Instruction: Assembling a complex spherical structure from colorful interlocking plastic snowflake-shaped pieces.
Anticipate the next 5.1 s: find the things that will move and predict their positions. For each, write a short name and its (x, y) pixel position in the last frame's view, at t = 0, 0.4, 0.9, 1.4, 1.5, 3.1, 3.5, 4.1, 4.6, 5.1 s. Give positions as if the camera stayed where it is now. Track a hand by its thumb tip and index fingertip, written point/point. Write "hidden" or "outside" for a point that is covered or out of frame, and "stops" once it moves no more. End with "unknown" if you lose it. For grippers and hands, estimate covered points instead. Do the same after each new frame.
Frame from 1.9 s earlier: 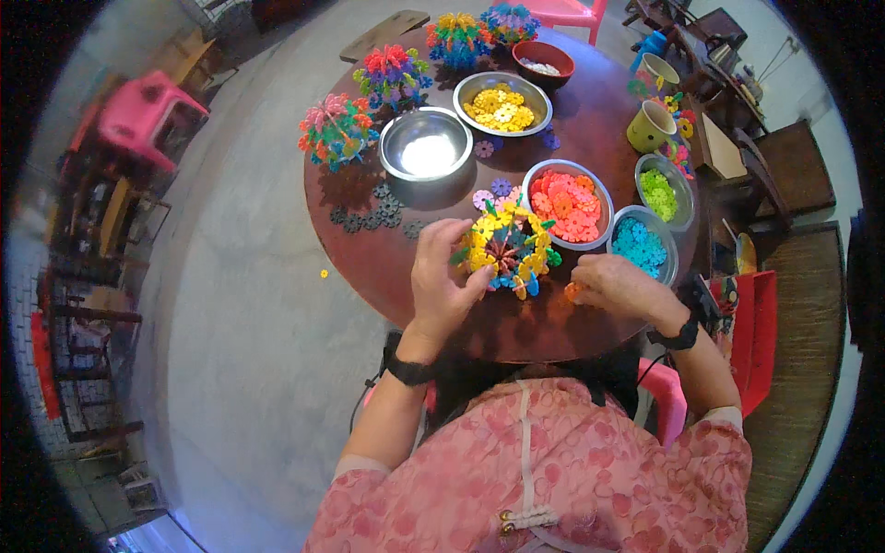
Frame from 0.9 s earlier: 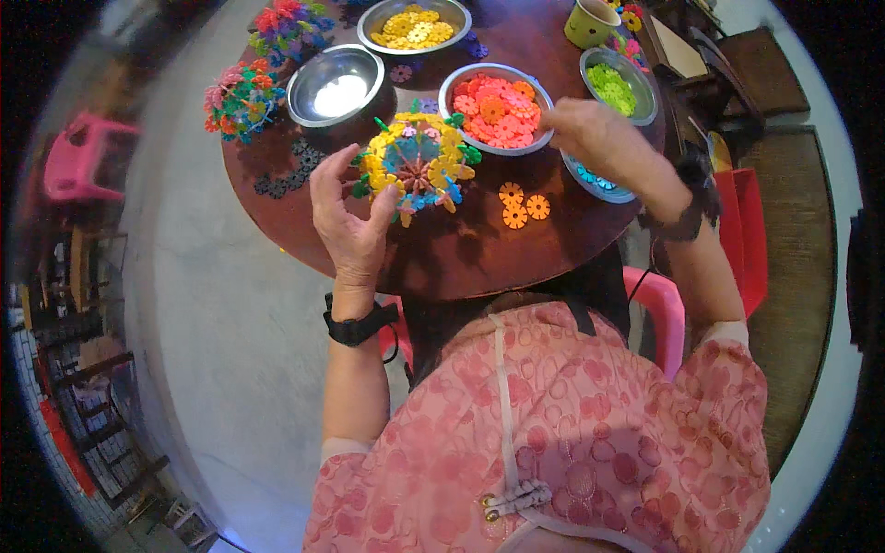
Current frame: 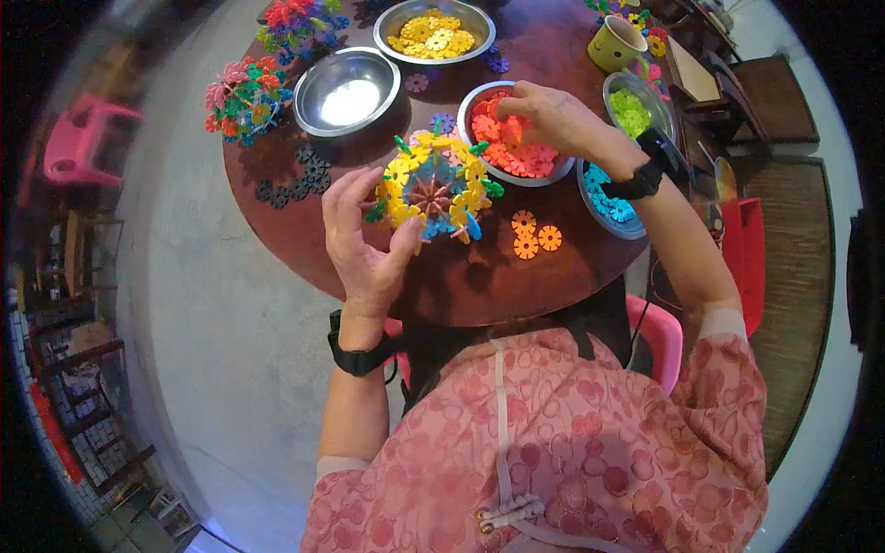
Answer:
orange snowflake piece: hidden hidden hidden hidden hidden hidden hidden (540, 193) (503, 250) (503, 250)
red-orange snowflake piece: hidden hidden hidden hidden hidden hidden hidden (556, 197) (517, 247) (517, 247)
right hand: (521, 126)/(507, 111) (523, 123)/(523, 110) (549, 109)/(543, 107) (548, 111)/(538, 106) (546, 116)/(537, 111) (533, 142)/(512, 126) (528, 144)/(510, 122) (557, 203)/(551, 188) (550, 222)/(537, 202) (559, 157)/(541, 151)

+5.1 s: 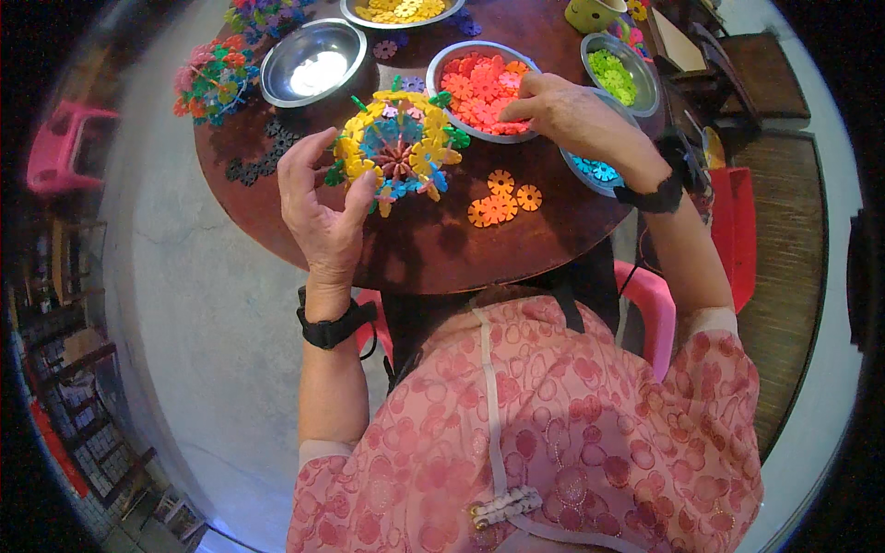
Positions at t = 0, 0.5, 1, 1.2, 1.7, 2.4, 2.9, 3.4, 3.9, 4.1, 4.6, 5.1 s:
right hand: (535, 116)/(516, 110) (518, 118)/(515, 112) (499, 207)/(498, 195) (520, 168)/(518, 153) (490, 119)/(494, 98) (519, 87)/(515, 75) (514, 112)/(511, 95) (526, 215)/(530, 204) (542, 209)/(532, 184) (614, 137)/(604, 93) (590, 63)/(580, 37) (579, 78)/(567, 51)

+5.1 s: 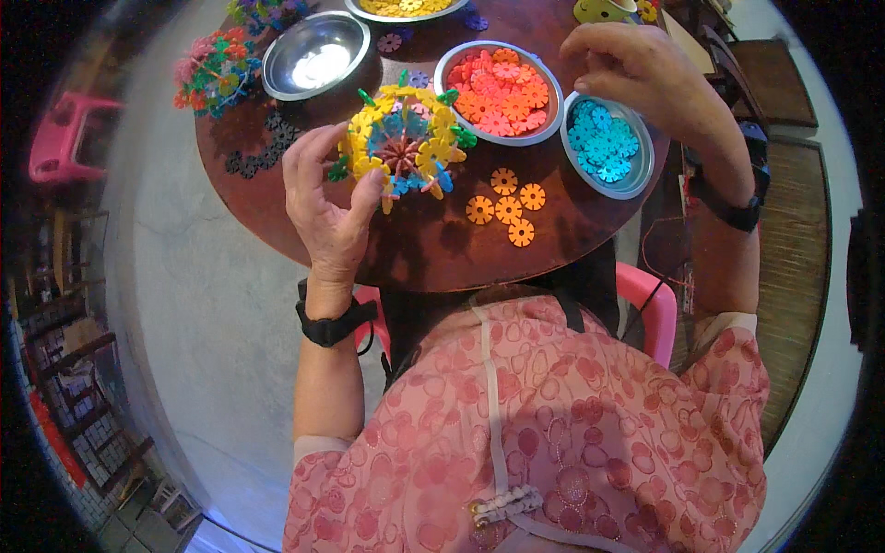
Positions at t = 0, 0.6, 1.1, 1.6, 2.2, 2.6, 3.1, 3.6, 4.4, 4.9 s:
orange snowflake piece: hidden hidden hidden hidden hidden (489, 104) (546, 97) (482, 216) (454, 210) (454, 210)
right hand: (587, 79)/(576, 51) (513, 100)/(484, 94) (510, 93)/(487, 89) (524, 96)/(509, 79) (486, 118)/(479, 96) (492, 112)/(487, 89) (558, 88)/(525, 85) (497, 223)/(489, 198) (531, 92)/(521, 88) (518, 53)/(520, 40)

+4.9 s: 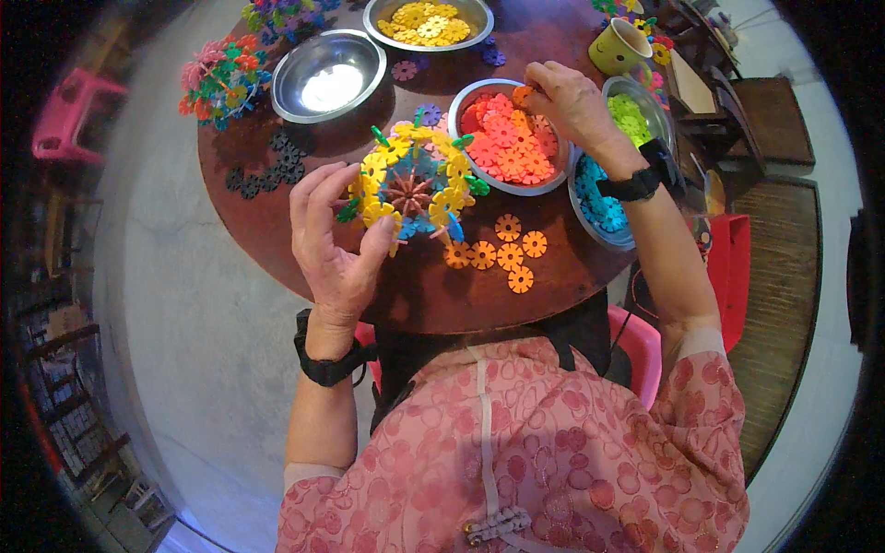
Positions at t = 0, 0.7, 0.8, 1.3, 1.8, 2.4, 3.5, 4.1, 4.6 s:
orange snowflake piece: (524, 97) (548, 127) (527, 201) (485, 290) stops
red-orange snowflake piece: hidden hidden hidden hidden hidden (555, 138) (550, 280) stops
right hand: (531, 92)/(535, 78) (551, 122)/(553, 115) (538, 184)/(541, 174) (517, 230)/(524, 217) (532, 132)/(524, 109) (549, 129)/(550, 141) (609, 171)/(612, 160) (529, 117)/(529, 105) (539, 132)/(537, 106)

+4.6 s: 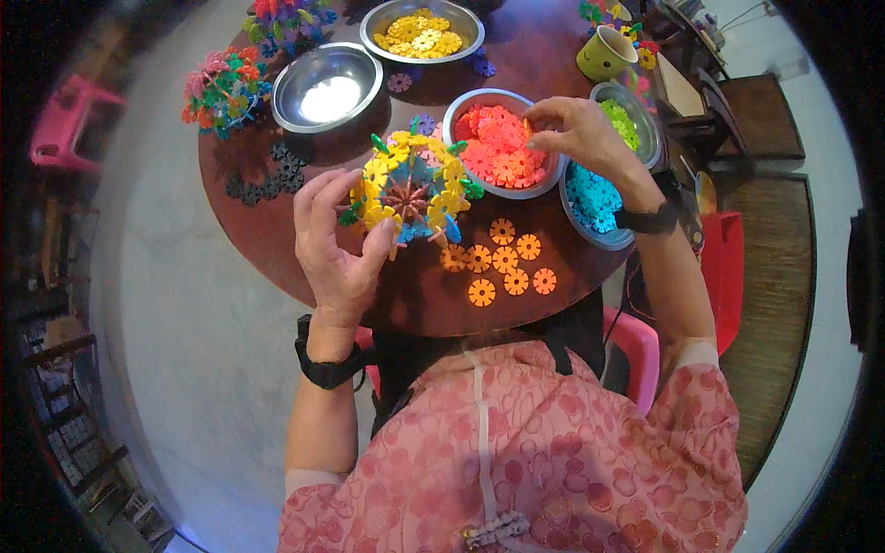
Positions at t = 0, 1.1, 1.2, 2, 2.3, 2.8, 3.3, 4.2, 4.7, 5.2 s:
red-orange snowflake piece: (545, 281) (545, 281) (545, 281) (566, 297) (578, 153) hidden hidden hidden hidden hidden
orange snowflake piece: (527, 129) (566, 268) stops
orange snowflake piece: hidden hidden hidden hidden hidden hidden hidden (554, 219) (531, 274) (531, 274)
left hand: (383, 215)/(356, 172) (383, 206)/(355, 167) (382, 207)/(354, 167) (387, 215)/(359, 172) (389, 224)/(359, 177) (394, 231)/(364, 180) (392, 231)/(365, 182) (392, 214)/(367, 173) (395, 216)/(368, 173) (399, 219)/(370, 174)
right hand: (530, 138)/(528, 113) (570, 284)/(572, 255) (568, 288)/(571, 257) (577, 295)/(581, 285) (588, 150)/(589, 139) (509, 125)/(505, 110) (522, 130)/(519, 122) (566, 208)/(561, 196) (544, 174)/(548, 161) (498, 120)/(515, 115)

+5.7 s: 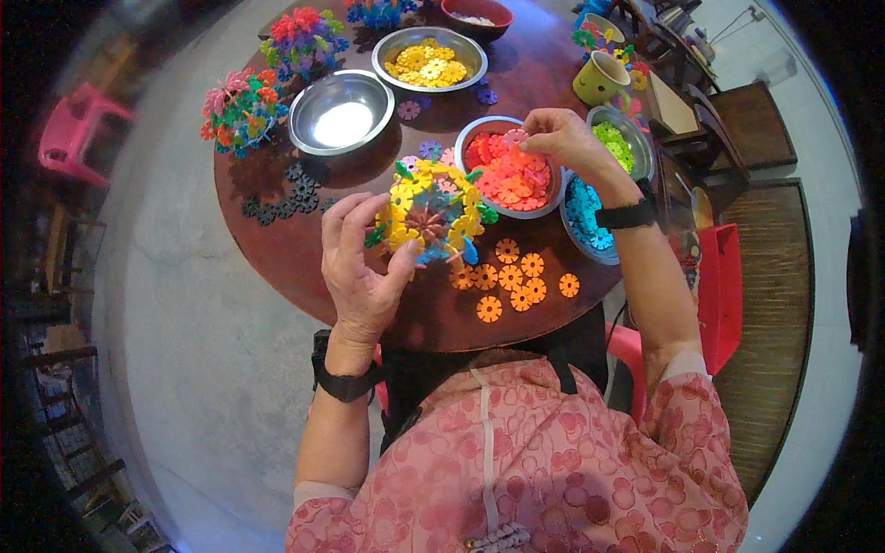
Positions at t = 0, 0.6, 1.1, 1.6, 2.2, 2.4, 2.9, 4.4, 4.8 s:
yellow and blue snowflake sphere: (430, 213) (436, 215) (435, 217) (440, 217) (440, 216) (441, 215) (448, 217) (458, 220) (459, 222)
metal bowl of red and orange pieces: (510, 167) (510, 167) (507, 168) (509, 138) (538, 94) (547, 81) (542, 55) stops
pink snowflake piece: (514, 138) (424, 149) (397, 149) stops
purple snowflake piece: hidden hidden (424, 98) (424, 98) (424, 98) (424, 98) (424, 98) (433, 103) (441, 134)
left hand: (409, 237)/(383, 196) (416, 243)/(389, 198) (412, 243)/(389, 198) (415, 244)/(389, 198) (418, 247)/(393, 196) (420, 247)/(395, 194) (426, 253)/(399, 196) (445, 258)/(422, 201) (445, 260)/(421, 202)
right hand: (523, 140)/(525, 140) (446, 129)/(449, 126) (538, 208)/(540, 189) (543, 181)/(540, 173) (549, 129)/(552, 123) (537, 103)/(537, 97) (519, 52)/(518, 51) (447, 96)/(424, 83) (492, 134)/(461, 117)

